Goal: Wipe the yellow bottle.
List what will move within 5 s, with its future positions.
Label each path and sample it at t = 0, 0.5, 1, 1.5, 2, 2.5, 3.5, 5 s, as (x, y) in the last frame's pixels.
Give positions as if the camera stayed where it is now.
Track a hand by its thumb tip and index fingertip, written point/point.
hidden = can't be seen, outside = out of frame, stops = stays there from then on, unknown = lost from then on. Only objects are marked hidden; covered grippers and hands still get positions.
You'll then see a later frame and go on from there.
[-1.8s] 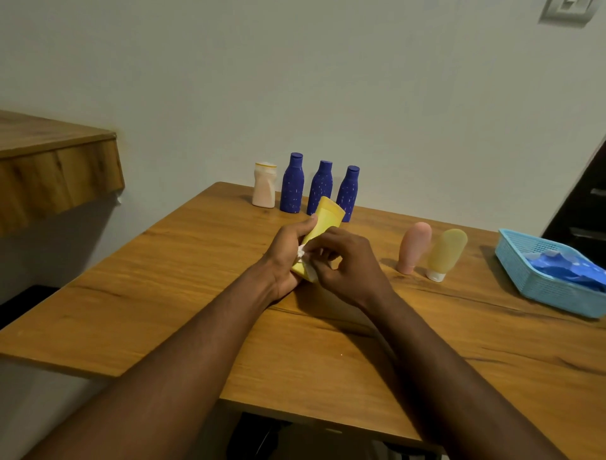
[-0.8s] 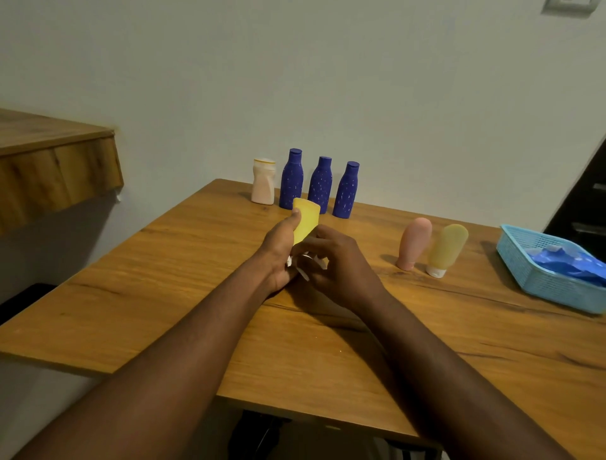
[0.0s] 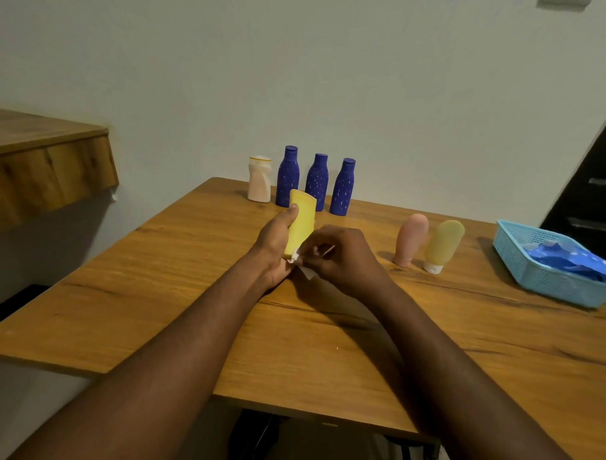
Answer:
yellow bottle: (299, 225) (318, 238) (328, 230) (328, 229) (329, 232) (330, 230) (327, 226) (332, 225)
white wipe: (294, 258) (335, 232) (351, 219) (330, 204) (331, 210) (335, 210) (350, 214) (347, 205)
left hand: (297, 205)/(303, 219) (322, 218)/(322, 225) (329, 215)/(333, 203) (325, 226)/(335, 207) (320, 229)/(330, 206) (322, 229)/(332, 207) (325, 218)/(321, 198) (328, 222)/(328, 198)
right hand: (301, 259)/(298, 251) (341, 222)/(338, 216) (358, 209)/(357, 203) (335, 214)/(333, 198) (340, 219)/(339, 205) (342, 220)/(339, 206) (355, 213)/(341, 208) (347, 214)/(347, 195)

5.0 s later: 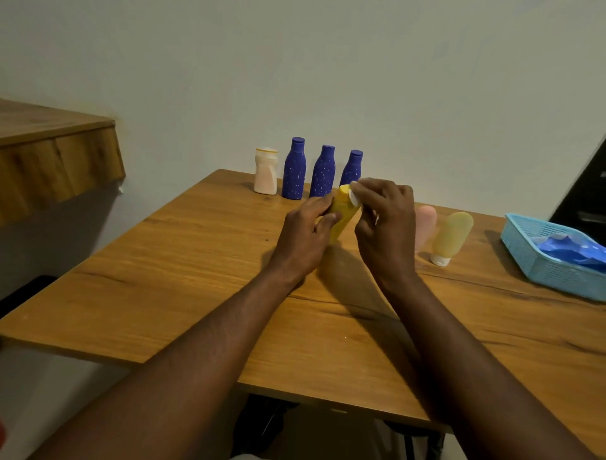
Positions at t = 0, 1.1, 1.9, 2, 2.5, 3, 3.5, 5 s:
yellow bottle: (339, 216) (340, 221) (350, 232) (351, 233) (334, 224) (326, 222) (307, 206) (325, 212)
white wipe: (354, 196) (353, 203) (346, 199) (350, 197) (348, 207) (340, 237) (328, 238) (343, 224)
left hand: (336, 213)/(336, 189) (327, 212)/(324, 185) (348, 211)/(348, 196) (350, 212)/(351, 198) (328, 201)/(330, 191) (332, 209)/(323, 194) (309, 195)/(297, 188) (328, 201)/(319, 189)
right hand: (355, 205)/(354, 186) (358, 202)/(352, 198) (355, 195)/(352, 188) (357, 195)/(353, 188) (356, 202)/(356, 195) (343, 238)/(341, 232) (333, 241)/(333, 234) (351, 222)/(349, 213)

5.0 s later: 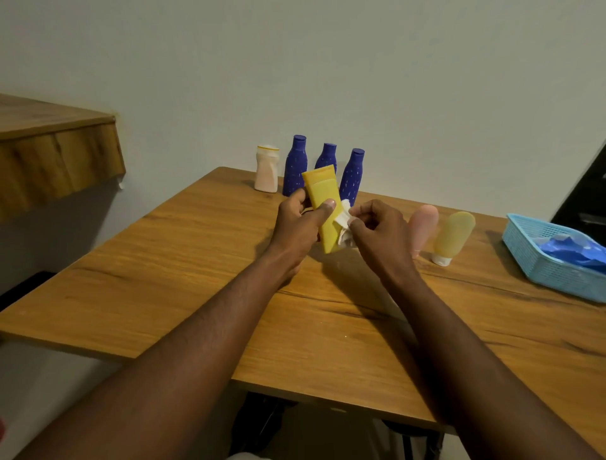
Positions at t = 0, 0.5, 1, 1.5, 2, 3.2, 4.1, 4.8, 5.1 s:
yellow bottle: (327, 210) (348, 226) (349, 226) (343, 234) (350, 227) (354, 224) (390, 219) stops
white wipe: (345, 222) (359, 191) (363, 197) (339, 200) (350, 186) (394, 188) (430, 198) (432, 195) (433, 193)
left hand: (329, 199)/(320, 186) (352, 219)/(349, 202) (353, 222)/(354, 201) (349, 225)/(354, 207) (356, 225)/(356, 203) (355, 235)/(354, 211) (388, 228)/(382, 205) (385, 231)/(379, 209) (382, 233)/(373, 203)
right hand: (353, 220)/(351, 212) (370, 197)/(370, 177) (364, 201)/(370, 167) (338, 207)/(340, 171) (353, 212)/(352, 186) (406, 192)/(388, 174) (436, 197)/(415, 178) (432, 204)/(412, 174) (443, 197)/(420, 162)

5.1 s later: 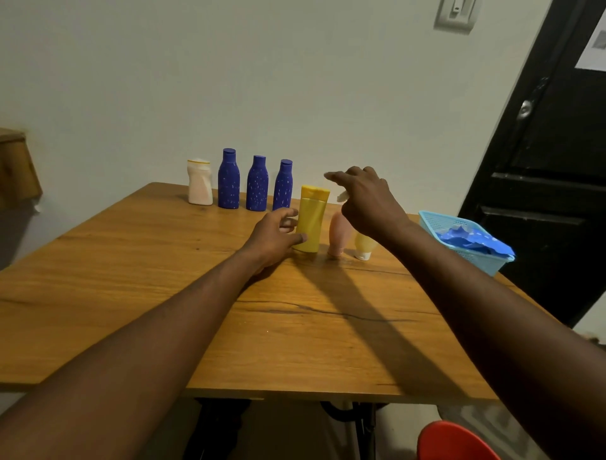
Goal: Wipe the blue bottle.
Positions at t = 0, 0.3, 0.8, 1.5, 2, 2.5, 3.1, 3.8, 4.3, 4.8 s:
blue bottle: (283, 186) (283, 186) (283, 186) (279, 180) (258, 183) (238, 228) (227, 223) (223, 228) (227, 234) (230, 231)
white wipe: (343, 196) (330, 160) (295, 156) (298, 171) (288, 164) (260, 214) (226, 190) (231, 253) (220, 220) (223, 213)
left hand: (306, 235)/(297, 209) (289, 202)/(281, 179) (272, 171)/(270, 154) (266, 178)/(266, 167) (263, 165)/(257, 150) (245, 210)/(242, 194) (221, 197)/(223, 188) (216, 200)/(218, 204) (220, 202)/(224, 204) (222, 198)/(223, 199)
right hand: (350, 199)/(329, 170) (345, 162)/(327, 142) (287, 148)/(285, 131) (289, 164)/(280, 156) (272, 152)/(256, 145) (253, 206)/(230, 191) (236, 201)/(231, 190) (242, 252)/(229, 248) (233, 231)/(221, 222) (235, 227)/(224, 213)

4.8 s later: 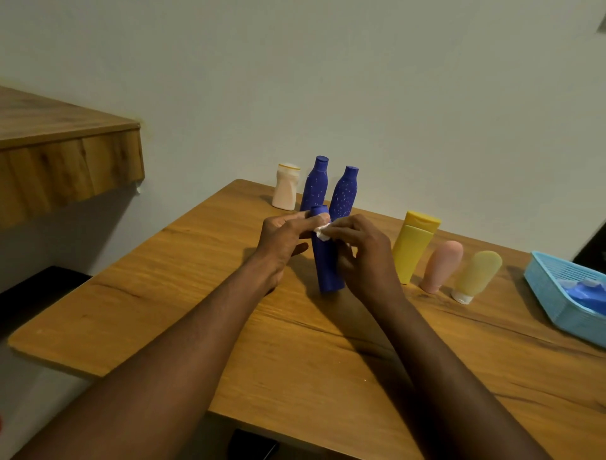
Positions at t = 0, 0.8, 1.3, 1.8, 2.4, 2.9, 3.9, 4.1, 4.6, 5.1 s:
blue bottle: (326, 251) (330, 246) (331, 246) (332, 250) (329, 256) (329, 256) (330, 257) (331, 258) (334, 261) (331, 253)
white wipe: (323, 231) (327, 263) (320, 275) (330, 256) (339, 254) (339, 261) (337, 253) (335, 253) (339, 237) (345, 258)
left hand: (324, 216)/(321, 214) (325, 217)/(324, 213) (325, 219)/(326, 218) (322, 219)/(323, 216) (322, 221)/(324, 223) (322, 221)/(325, 223) (320, 204)/(323, 213) (328, 212)/(332, 216) (330, 215)/(335, 218) (327, 210)/(337, 217)
right hand: (333, 249)/(323, 232) (334, 267)/(328, 262) (335, 277)/(320, 269) (334, 250)/(341, 249) (348, 259)/(343, 255) (349, 259)/(338, 256) (340, 249)/(337, 232) (341, 248)/(337, 234) (344, 227)/(347, 228) (347, 254)/(351, 250)

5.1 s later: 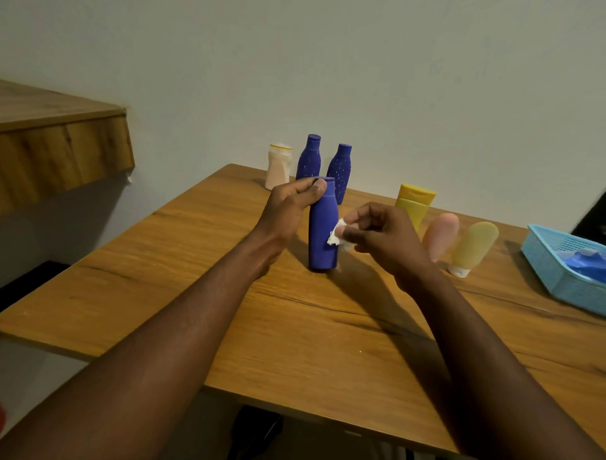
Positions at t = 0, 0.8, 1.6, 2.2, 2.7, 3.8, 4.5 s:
blue bottle: (323, 226) (323, 230) (302, 220) (308, 220) (319, 233) (308, 229) (315, 236)
white wipe: (338, 233) (341, 210) (305, 254) (304, 264) (332, 208) (317, 262) (315, 276)
left hand: (318, 184)/(329, 192) (329, 188)/(332, 178) (303, 177)/(310, 182) (311, 181)/(317, 188) (320, 189)/(334, 205) (303, 190)/(314, 197) (314, 198)/(325, 207)
right hand: (340, 229)/(344, 225) (350, 207)/(353, 198) (308, 248)/(309, 239) (307, 256)/(297, 245) (336, 205)/(333, 196) (323, 257)/(314, 251) (316, 269)/(310, 262)

